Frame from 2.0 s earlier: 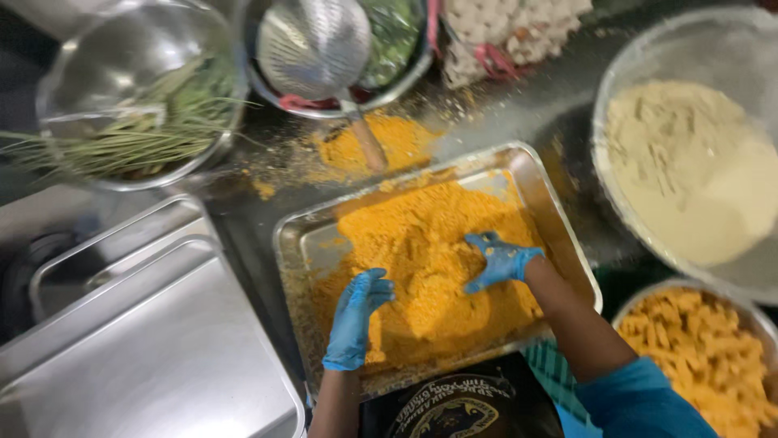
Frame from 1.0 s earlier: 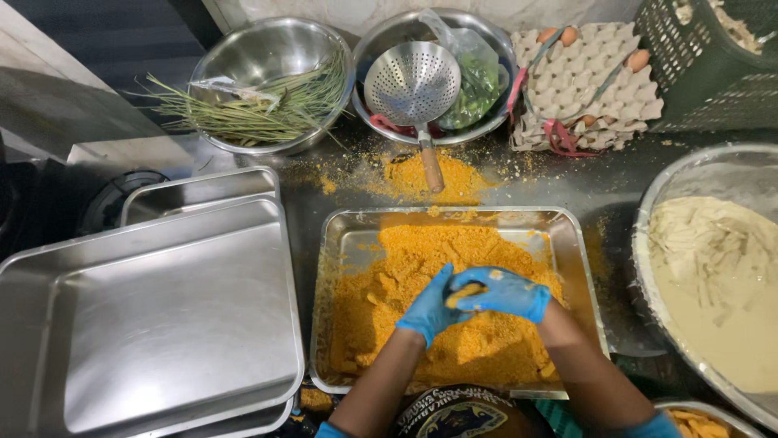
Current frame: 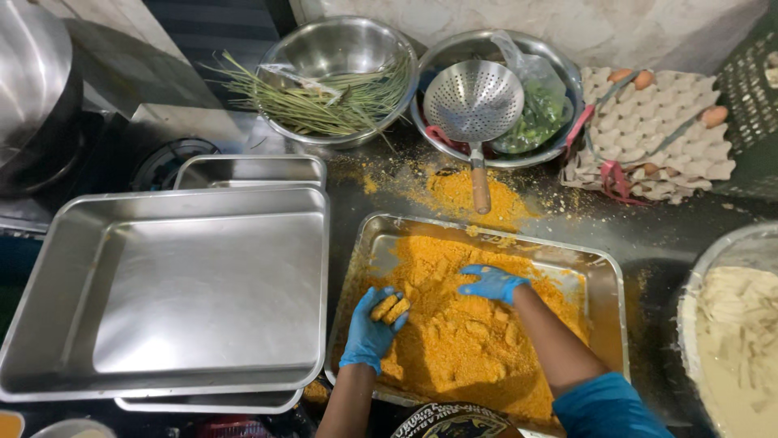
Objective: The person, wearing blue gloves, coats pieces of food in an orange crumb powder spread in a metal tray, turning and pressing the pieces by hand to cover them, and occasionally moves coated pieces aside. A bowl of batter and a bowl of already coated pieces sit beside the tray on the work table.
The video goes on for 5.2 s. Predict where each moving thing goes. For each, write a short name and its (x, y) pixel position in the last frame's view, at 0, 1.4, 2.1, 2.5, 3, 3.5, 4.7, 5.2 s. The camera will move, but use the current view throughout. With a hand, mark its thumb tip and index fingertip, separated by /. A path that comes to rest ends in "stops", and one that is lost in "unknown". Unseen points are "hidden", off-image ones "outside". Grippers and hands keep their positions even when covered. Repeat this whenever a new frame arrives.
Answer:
handful of crumb-coated sticks: (389, 309) (386, 302) (382, 307) (399, 294) (532, 344) outside hidden hidden
left hand: (370, 290)/(389, 292) (372, 286)/(381, 286) (369, 291)/(376, 287) (393, 277)/(396, 272) (529, 317)/(537, 322) outside (426, 275)/(428, 275) (439, 286)/(432, 279)
right hand: (458, 292)/(458, 269) (438, 287)/(426, 277) (431, 282)/(417, 269) (440, 276)/(438, 264) (574, 375)/(573, 354) outside (508, 298)/(513, 294) (499, 325)/(495, 306)

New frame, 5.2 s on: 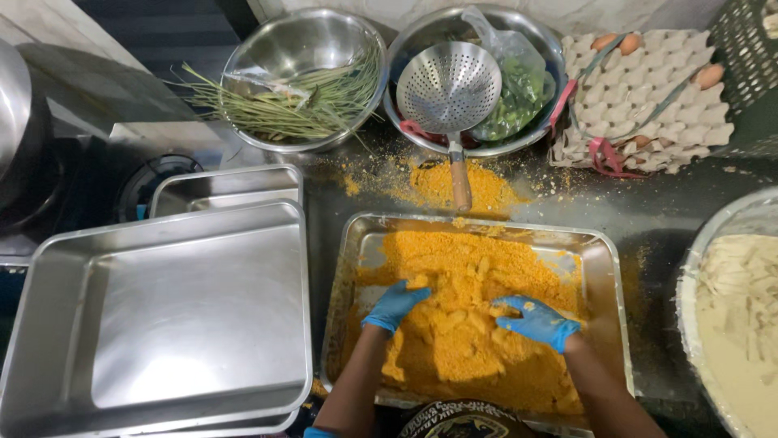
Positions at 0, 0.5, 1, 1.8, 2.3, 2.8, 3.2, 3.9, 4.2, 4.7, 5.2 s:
handful of crumb-coated sticks: hidden (428, 307) (417, 306) (443, 281) (463, 277) outside outside hidden hidden hidden hidden
handful of crumb-coated sticks: (501, 314) (501, 331) (472, 281) (490, 284) (539, 297) outside outside hidden hidden hidden hidden
left hand: (431, 287)/(425, 278) (411, 337)/(426, 303) (421, 324)/(422, 296) (453, 295)/(449, 269) (478, 279)/(472, 268) outside outside (375, 303)/(349, 293) (383, 302)/(377, 303) (448, 289)/(444, 289) (436, 321)/(427, 303)
right hand: (497, 321)/(492, 301) (501, 350)/(495, 326) (464, 290)/(478, 272) (501, 302)/(482, 287) (537, 297)/(536, 278) outside outside (561, 342)/(575, 327) (560, 333)/(563, 332) (505, 302)/(490, 298) (537, 349)/(547, 319)

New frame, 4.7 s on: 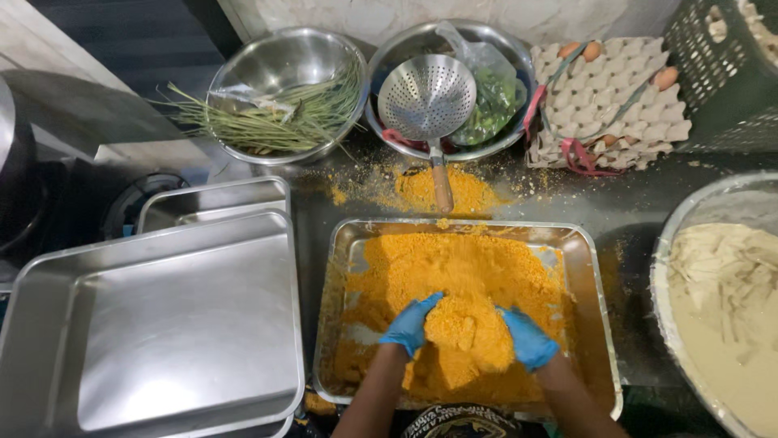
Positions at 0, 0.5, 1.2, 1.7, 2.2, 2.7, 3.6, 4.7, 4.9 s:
handful of crumb-coated sticks: hidden (416, 319) (408, 328) (417, 349) (428, 364) (368, 311) (373, 307) outside outside
handful of crumb-coated sticks: hidden hidden (531, 366) (498, 337) (494, 327) (465, 303) (497, 309) outside outside
left hand: (437, 294)/(433, 294) (426, 327)/(417, 310) (407, 312)/(407, 306) (423, 357)/(414, 354) (426, 376)/(423, 368) (385, 311)/(388, 307) (383, 289)/(387, 283) outside outside
right hand: (493, 303)/(478, 301) (527, 348)/(535, 319) (514, 352)/(512, 335) (490, 347)/(495, 329) (496, 332)/(490, 317) (461, 307)/(459, 298) (504, 293)/(501, 292) outside outside

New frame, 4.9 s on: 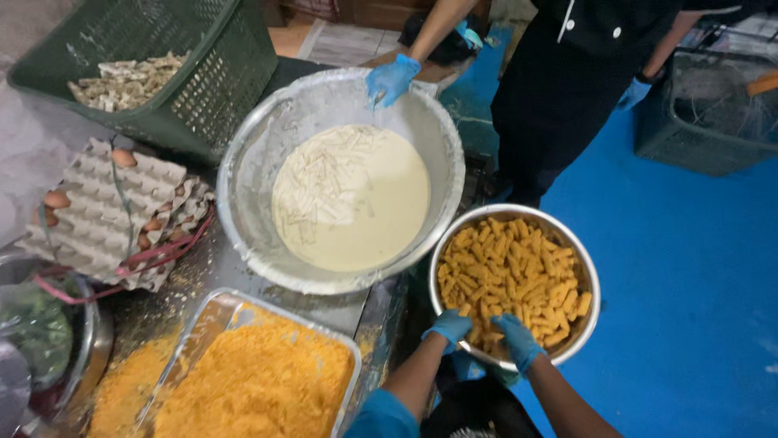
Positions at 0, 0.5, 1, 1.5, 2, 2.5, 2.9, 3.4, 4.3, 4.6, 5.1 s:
orange crumb powder: (258, 383) (258, 383) (258, 383) (271, 412) (261, 432) (248, 420) stops
handful of crumb-coated sticks: hidden hidden hidden hidden hidden hidden hidden outside outside outside (295, 433)
left hand: (483, 313)/(481, 313) (438, 325)/(443, 319) outside outside outside outside outside outside outside outside outside
right hand: (484, 306)/(481, 310) (486, 279)/(485, 272) (316, 372)/(310, 360) (308, 364)/(320, 356) (271, 433)/(268, 425) (298, 397)/(284, 402) outside/(296, 433) outside outside outside outside

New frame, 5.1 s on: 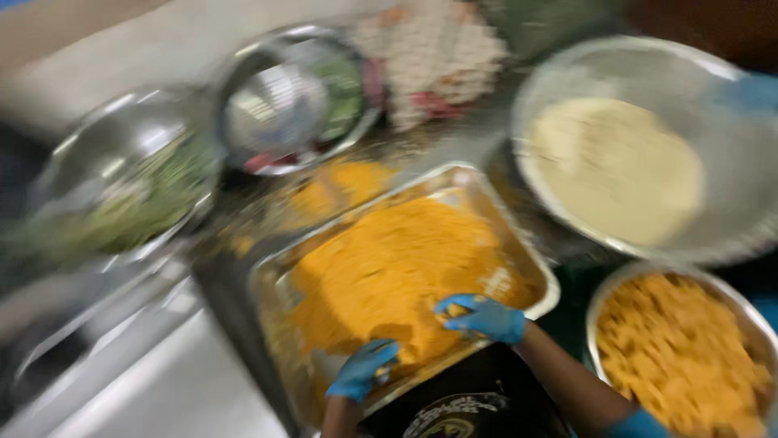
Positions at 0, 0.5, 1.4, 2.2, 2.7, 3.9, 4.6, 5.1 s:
handful of crumb-coated sticks: (384, 369) (545, 323) hidden hidden hidden hidden hidden hidden
handful of crumb-coated sticks: (452, 313) (569, 306) hidden hidden hidden hidden hidden hidden
handful of crumb-coated sticks: hidden hidden hidden hidden hidden hidden (363, 303) (380, 286)
left hand: (392, 346)/(395, 344) (534, 317)/(537, 315) (458, 300)/(472, 311) (331, 239)/(322, 239) (380, 298)/(372, 283) (367, 277)/(358, 272) (364, 305)/(354, 297) (367, 280)/(376, 272)
right hand: (446, 325)/(437, 314) (565, 316)/(560, 301) (582, 320)/(570, 310) (414, 208)/(405, 198) (430, 284)/(413, 269) (405, 264)/(405, 253) (436, 254)/(428, 247) (387, 287)/(372, 274)

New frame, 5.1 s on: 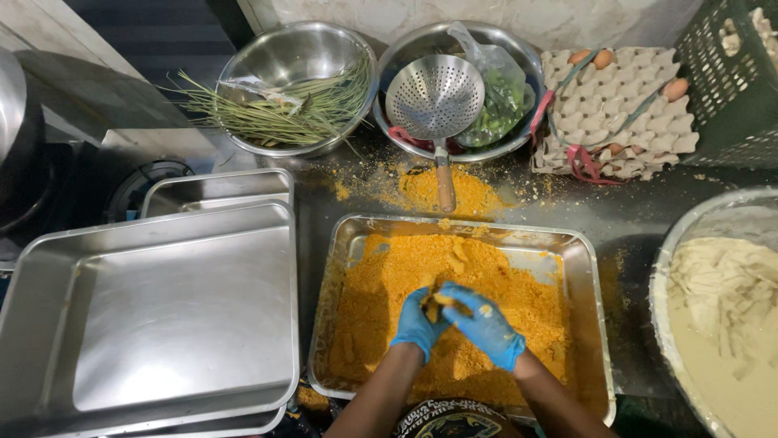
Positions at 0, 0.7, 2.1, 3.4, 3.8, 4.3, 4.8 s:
handful of crumb-coated sticks: (436, 303) (394, 311) (546, 326) hidden hidden hidden hidden
handful of crumb-coated sticks: hidden hidden hidden (500, 339) (500, 339) (469, 342) (493, 318)
left hand: (425, 288)/(437, 287) (385, 296)/(390, 289) (536, 318)/(547, 301) (404, 283)/(402, 277) (389, 322)/(370, 311) (434, 315)/(442, 315) (415, 336)/(413, 330)
right hand: (445, 310)/(439, 290) (463, 256)/(464, 238) (560, 314)/(547, 299) outside/(592, 428) (530, 371)/(544, 350) (500, 343)/(491, 322) (520, 350)/(526, 334)

